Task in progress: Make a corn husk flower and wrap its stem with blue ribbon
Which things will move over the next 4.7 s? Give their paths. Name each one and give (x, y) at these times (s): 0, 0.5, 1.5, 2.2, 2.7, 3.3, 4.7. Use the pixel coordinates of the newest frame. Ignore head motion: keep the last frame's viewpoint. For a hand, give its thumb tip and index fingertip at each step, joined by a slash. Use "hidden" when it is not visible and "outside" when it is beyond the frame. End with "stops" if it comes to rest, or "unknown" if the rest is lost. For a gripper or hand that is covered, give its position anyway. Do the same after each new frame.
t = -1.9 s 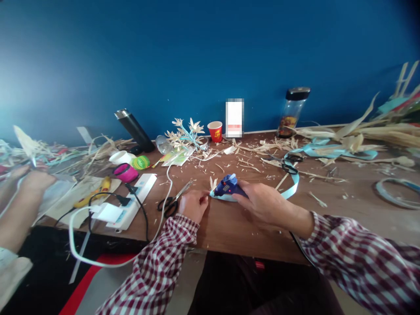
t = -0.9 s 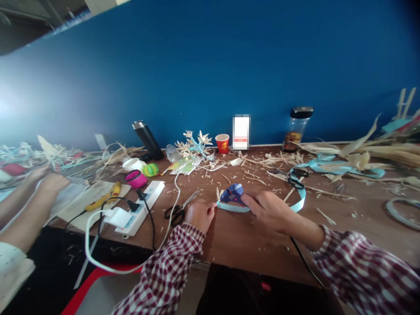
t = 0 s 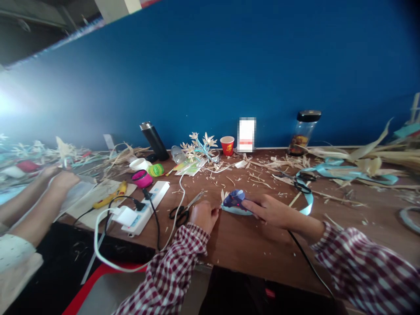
blue hot glue gun: (238, 200) (239, 199) (238, 198) (239, 199) (238, 198) (238, 199) (267, 199)
right hand: (244, 200)/(249, 215) (246, 200)/(254, 216) (245, 199)/(251, 213) (247, 200)/(255, 216) (245, 199)/(250, 212) (247, 201)/(254, 216) (281, 202)/(275, 198)

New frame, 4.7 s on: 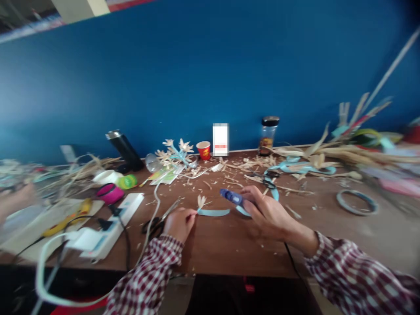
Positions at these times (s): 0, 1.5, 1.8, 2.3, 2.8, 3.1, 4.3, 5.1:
blue hot glue gun: (238, 199) (362, 202) stops
small corn husk flower: (200, 204) (203, 201) (208, 190) (219, 192) (223, 190) (224, 190) (225, 196) (216, 195)
short light blue ribbon strip: (214, 213) (204, 214) (222, 205) (243, 204) (250, 202) (251, 202) (256, 208) (250, 207)
left hand: (192, 215)/(197, 214) (192, 210)/(194, 212) (200, 203)/(202, 204) (219, 206)/(217, 208) (224, 205)/(221, 206) (222, 204)/(222, 208) (230, 203)/(224, 198) (220, 198)/(218, 197)
right hand: (246, 201)/(243, 198) (213, 210)/(214, 213) (219, 202)/(214, 200) (230, 202)/(224, 205) (229, 196)/(226, 200) (227, 194)/(229, 201) (230, 197)/(228, 203) (228, 201)/(228, 207)

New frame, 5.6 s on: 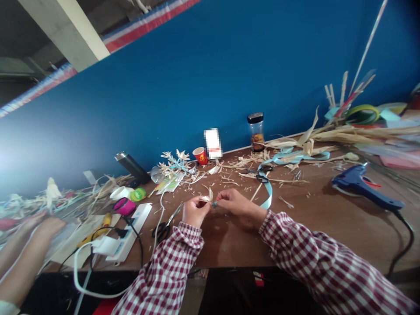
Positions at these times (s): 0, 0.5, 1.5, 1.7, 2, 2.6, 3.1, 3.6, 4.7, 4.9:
small corn husk flower: (209, 198) (208, 197) (210, 190) (202, 188) (205, 186) (210, 185) (211, 184) (210, 186) stops
short light blue ribbon strip: (215, 205) (215, 205) (216, 197) (213, 194) (215, 192) (220, 191) (221, 191) (218, 192) (222, 186) (221, 186)
left hand: (213, 203)/(211, 200) (214, 203)/(211, 199) (214, 195)/(211, 192) (207, 192)/(205, 192) (211, 190)/(208, 190) (216, 190)/(212, 188) (217, 194)/(215, 192) (215, 194)/(214, 193) (214, 196)/(214, 197) (213, 196)/(214, 198)
right hand: (218, 204)/(219, 207) (219, 203)/(219, 207) (220, 195)/(220, 195) (228, 183)/(228, 185) (213, 202)/(212, 201) (217, 194)/(220, 199) (218, 193)/(221, 199) (216, 195)/(218, 200) (220, 191)/(219, 196) (219, 192)/(216, 196)

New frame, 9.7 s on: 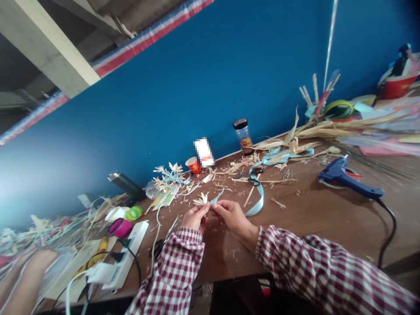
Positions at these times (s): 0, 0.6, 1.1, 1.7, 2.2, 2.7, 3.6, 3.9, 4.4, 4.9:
small corn husk flower: (203, 200) (203, 200) (202, 200) (202, 202) (203, 203) (202, 205) (202, 208) (202, 210) (204, 213) (203, 213)
short light blue ribbon strip: (216, 199) (217, 199) (217, 195) (216, 196) (219, 198) (219, 203) (217, 216) stops
right hand: (212, 204)/(212, 210) (212, 205)/(213, 211) (213, 202)/(216, 206) (212, 205)/(216, 208) (212, 207)/(217, 210) (212, 210)/(217, 211) (215, 217)/(218, 217) (217, 220)/(219, 221) (219, 221)/(218, 223) (229, 208)/(230, 197)

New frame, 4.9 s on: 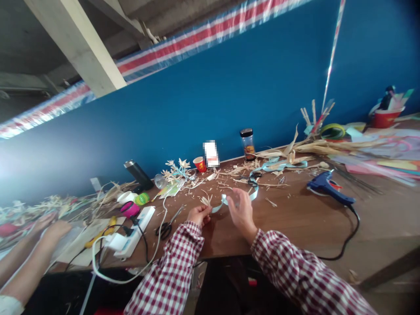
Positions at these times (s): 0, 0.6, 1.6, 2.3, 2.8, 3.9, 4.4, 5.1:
small corn husk flower: (207, 202) (212, 202) (210, 207) (210, 210) stops
short light blue ribbon strip: (220, 205) (220, 209) (217, 215) (220, 216) (226, 212) (221, 214) stops
left hand: (213, 206)/(210, 209) (218, 206)/(214, 208) (217, 210)/(213, 213) (214, 215)/(211, 217) (214, 214)/(210, 217) (207, 227)/(212, 218) (207, 231)/(212, 220) (209, 232)/(213, 226)
right hand: (230, 198)/(232, 190) (219, 207)/(217, 209) (218, 216)/(217, 219) (229, 211)/(229, 212) (217, 225)/(210, 220) (217, 226)/(210, 222) stops

